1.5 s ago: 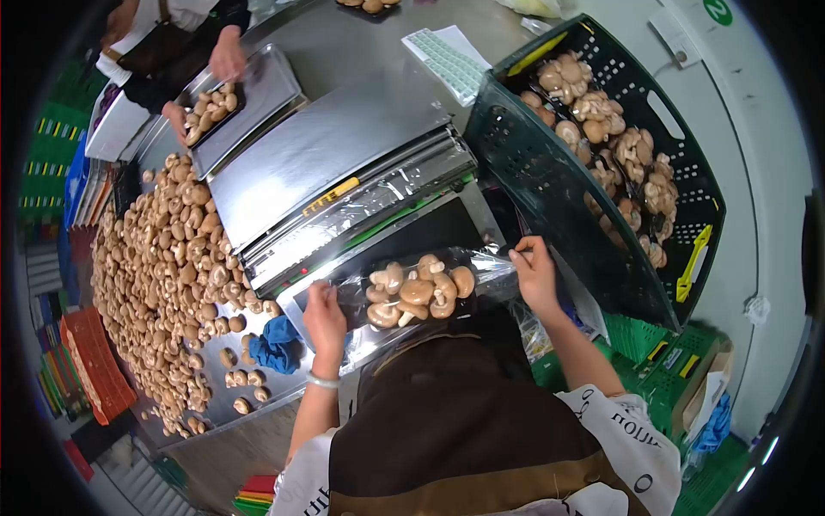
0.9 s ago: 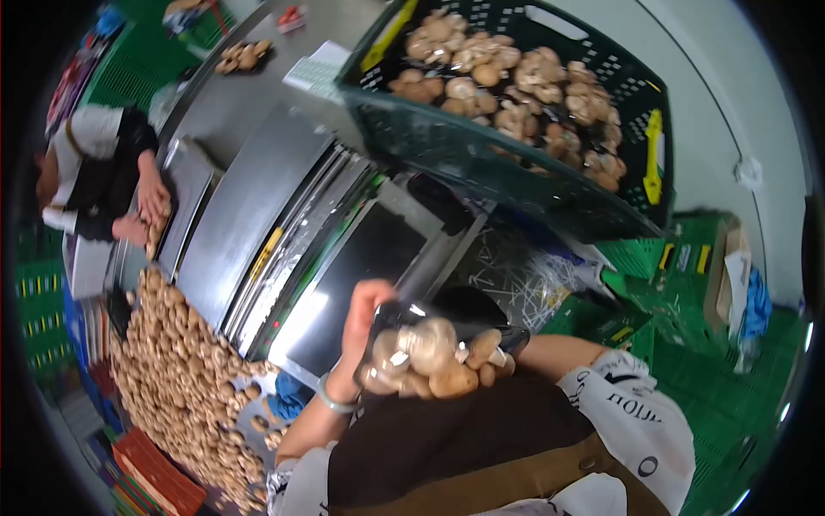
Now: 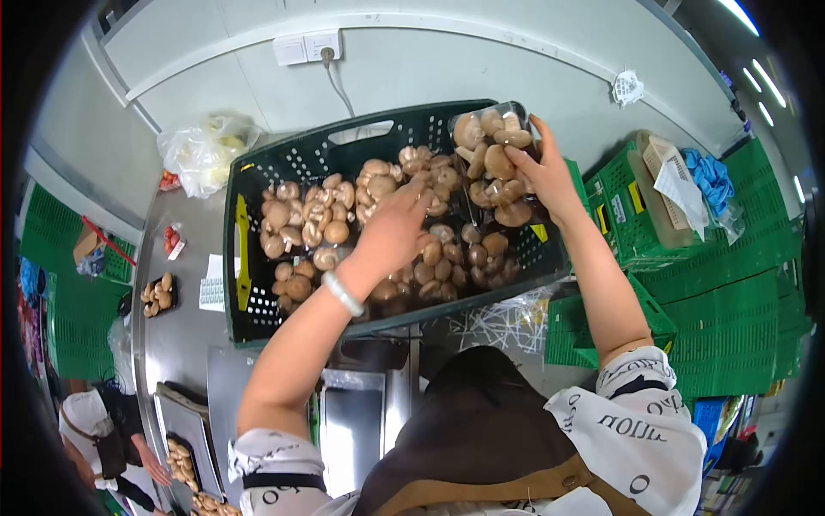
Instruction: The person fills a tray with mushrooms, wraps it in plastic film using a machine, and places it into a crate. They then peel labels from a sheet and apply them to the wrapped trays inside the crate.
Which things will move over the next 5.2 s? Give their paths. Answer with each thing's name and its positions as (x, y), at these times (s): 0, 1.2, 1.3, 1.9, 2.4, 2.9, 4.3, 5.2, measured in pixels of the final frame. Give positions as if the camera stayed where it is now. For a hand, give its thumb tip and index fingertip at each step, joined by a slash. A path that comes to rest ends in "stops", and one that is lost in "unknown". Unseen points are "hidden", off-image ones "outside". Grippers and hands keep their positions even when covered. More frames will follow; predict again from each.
black tray of mushrooms: (494, 165) (465, 175) (461, 174) (469, 179) stops
black tray of mushrooms: (182, 463) (182, 463) (182, 463) (182, 463) (182, 463) (181, 452) (241, 461) (241, 463)
left hand: (433, 233)/(431, 193) (435, 204)/(441, 172) (433, 196)/(436, 176) (222, 508)/(221, 499) (179, 491)/(188, 486) (174, 475)/(181, 474) (245, 470)/(224, 468) outside
right hand: (510, 150)/(528, 121) (451, 165)/(462, 143) (449, 170)/(451, 146) (264, 433)/(255, 430) (185, 446)/(184, 439) (174, 437)/(167, 424) (231, 440)/(224, 435) (265, 406)/(254, 388)

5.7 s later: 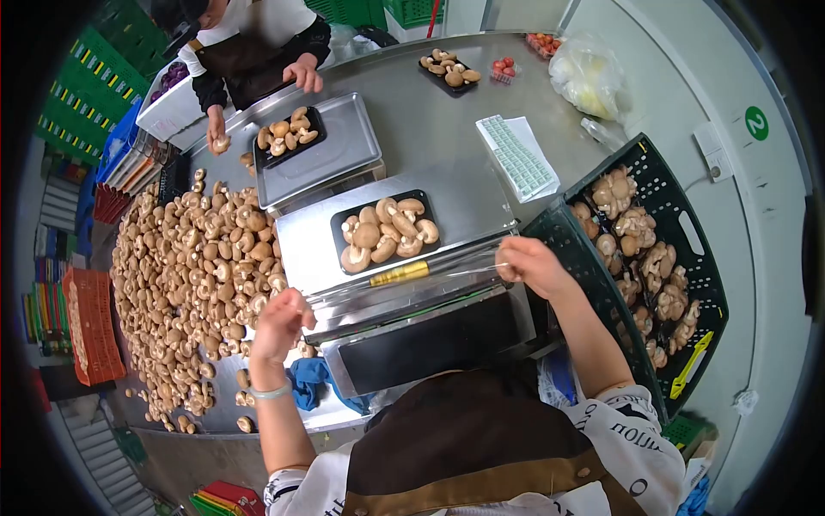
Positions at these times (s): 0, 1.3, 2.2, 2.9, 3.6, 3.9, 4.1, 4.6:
black tray of mushrooms: (385, 231) (424, 346) (466, 364) (528, 460) (639, 228) (585, 219) stops
black tray of mushrooms: (289, 135) (289, 135) (289, 135) (289, 135) (289, 135) (289, 135) (289, 135) (360, 209)
clear plastic wrapping film: (406, 284) (418, 297) (422, 283) stops
left hand: (295, 299)/(299, 309) (349, 324)/(361, 348) (393, 343)/(392, 335) (527, 445)/(549, 410) (537, 346)/(539, 344) (528, 334)/(530, 332) (497, 305)/(498, 305) (352, 203)/(343, 196)
right hand: (503, 248)/(504, 263) (459, 299)/(454, 283) (545, 350)/(548, 349) (511, 461)/(494, 462) (666, 234)/(659, 228) (601, 218)/(592, 219) (607, 233)/(602, 233) (509, 246)/(509, 235)

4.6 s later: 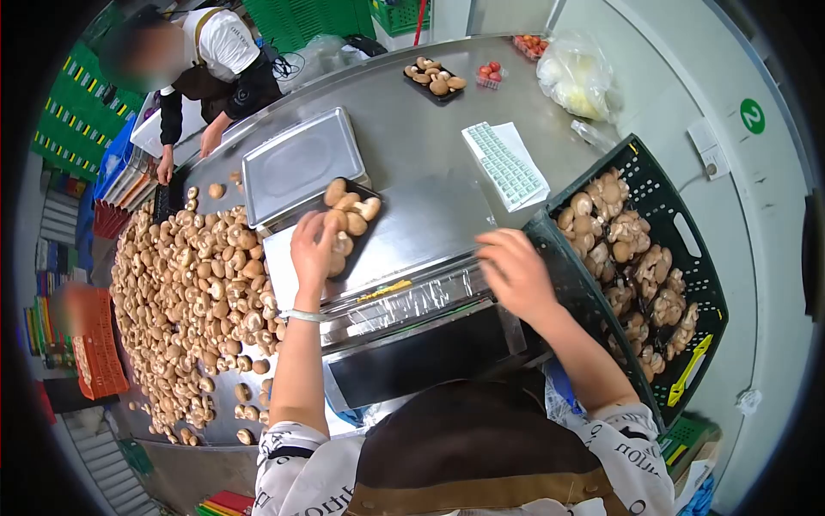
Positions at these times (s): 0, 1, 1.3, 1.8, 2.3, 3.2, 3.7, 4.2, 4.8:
black tray of mushrooms: (346, 226) (369, 254) (369, 254) (369, 254) (379, 293) (426, 367) (460, 375) (507, 456) (578, 395)
clear plastic wrapping film: (402, 306) (394, 309) (381, 300) (374, 253) (386, 303) (400, 303) stops
left hand: (333, 223)/(325, 216) (332, 323)/(323, 330) (266, 304)/(270, 321) (325, 231)/(330, 233) (332, 285)/(336, 289) (374, 369)/(366, 368) (389, 356)/(391, 344) (490, 426)/(498, 396) (507, 402)/(513, 402)
right hand: (488, 265)/(487, 253) (450, 282)/(463, 280) (484, 249)/(483, 262) (388, 209)/(392, 208) (403, 291)/(414, 248) (468, 334)/(475, 330) (533, 360)/(537, 359) (498, 437)/(490, 441) (582, 396)/(596, 348)

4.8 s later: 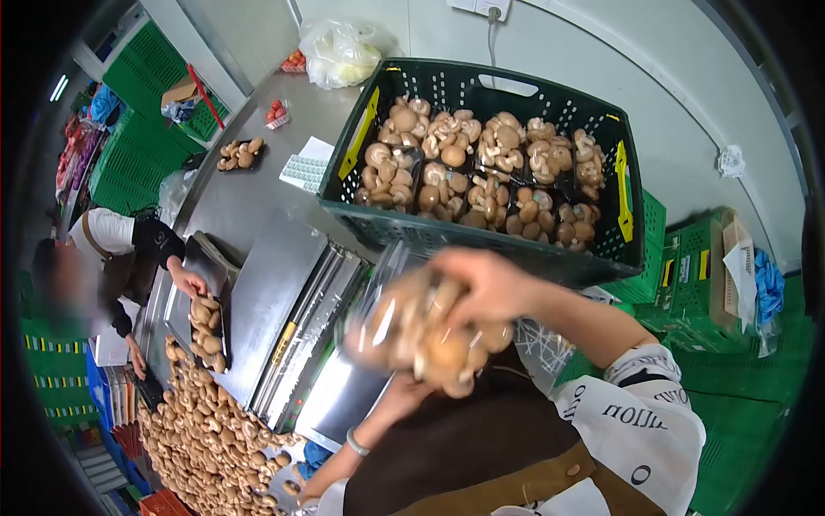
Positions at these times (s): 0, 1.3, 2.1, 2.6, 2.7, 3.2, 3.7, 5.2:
black tray of mushrooms: (432, 329) (434, 183) stops
black tray of mushrooms: (208, 332) (214, 338) (253, 327) (253, 327) (253, 327) (253, 327) (253, 327) (352, 377)
clear plastic wrapping film: (309, 342) (309, 342) (309, 342) (309, 342) (309, 342) (293, 351) (256, 318) (306, 346)
left hand: (421, 367)/(433, 362) (205, 343)/(200, 341) (195, 378)/(201, 367) (232, 363)/(233, 359) (232, 386)/(230, 382) (254, 401)/(262, 409) (213, 336)/(217, 340) (322, 405)/(317, 406)
right hand: (445, 325)/(423, 272) (313, 266)/(326, 269) (257, 275)/(259, 258) (274, 298)/(275, 278) (289, 289)/(288, 271) (307, 295)/(319, 300) (238, 274)/(244, 268) (359, 335)/(360, 326)

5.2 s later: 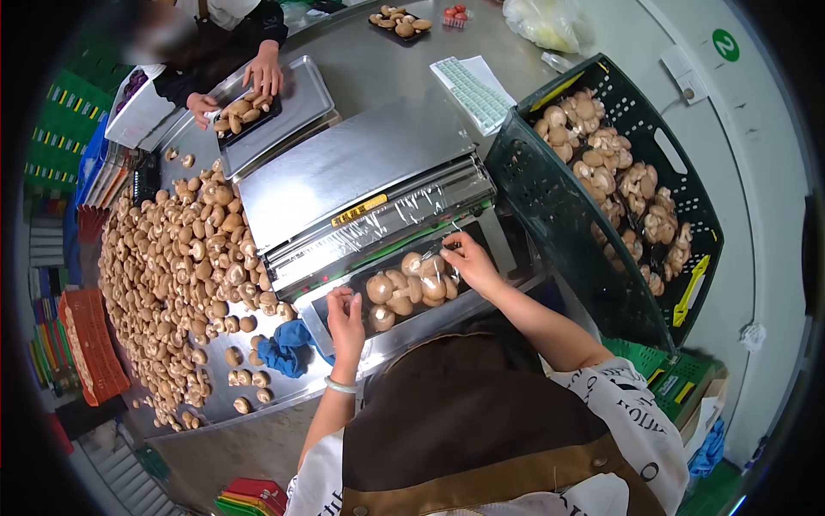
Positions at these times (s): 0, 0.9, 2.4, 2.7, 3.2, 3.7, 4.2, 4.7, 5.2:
black tray of mushrooms: (410, 286) (490, 362) (610, 221) (619, 214) stops
black tray of mushrooms: (245, 114) (245, 114) (245, 114) (245, 114) (309, 146) (341, 170) stops
clear plastic wrapping film: (380, 226) (380, 226) (380, 226) (380, 226) (380, 226) (380, 226) (380, 226) (364, 224) (337, 166)
left hand: (357, 296)/(350, 294) (483, 320)/(487, 297) (584, 204)/(606, 185) (619, 188)/(632, 174) (296, 136)/(283, 128) (327, 158)/(324, 143) (246, 211)/(244, 211) (279, 249)/(282, 261) (277, 148)/(279, 155)
right hand: (443, 252)/(446, 244) (492, 339)/(480, 335) (622, 232)/(619, 236) (608, 221)/(606, 221) (513, 172)/(519, 169) (336, 135)/(342, 124) (426, 157)/(434, 143) (443, 183)/(450, 195) (363, 108)/(367, 108)

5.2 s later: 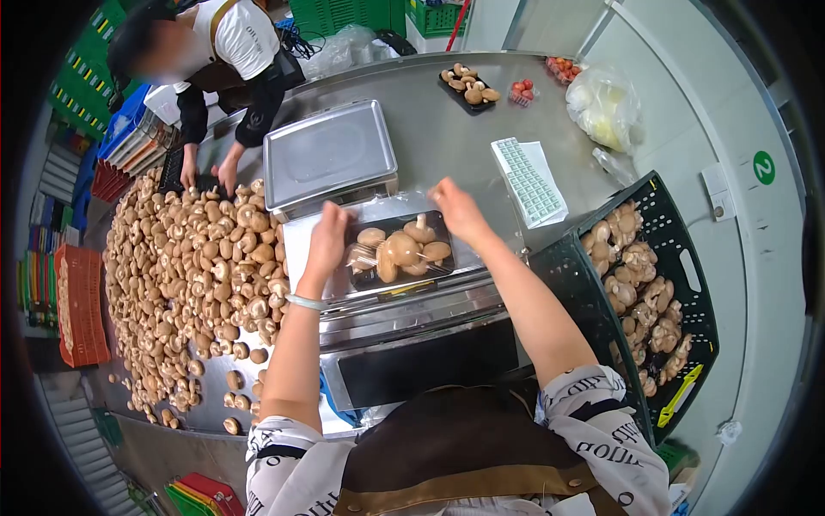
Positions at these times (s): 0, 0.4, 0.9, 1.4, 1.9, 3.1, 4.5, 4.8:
black tray of mushrooms: (400, 250) (406, 287) (421, 348) (428, 370) (453, 397) (601, 470) (644, 364) (664, 374)
clear plastic wrapping film: (393, 239) (406, 287) (416, 309) (411, 303) stops
left hand: (341, 209)/(340, 215) (364, 258)/(367, 264) (355, 322)/(366, 341) (377, 357)/(372, 358) (375, 373)/(370, 373) (575, 454)/(580, 434) (656, 356)/(669, 342) (500, 305)/(502, 294)
right hand: (435, 191)/(437, 191) (430, 248)/(435, 253) (469, 298)/(468, 306) (470, 340)/(477, 339) (537, 376)/(542, 376) (588, 478)/(598, 430) (643, 377)/(652, 369) (610, 359)/(614, 359)

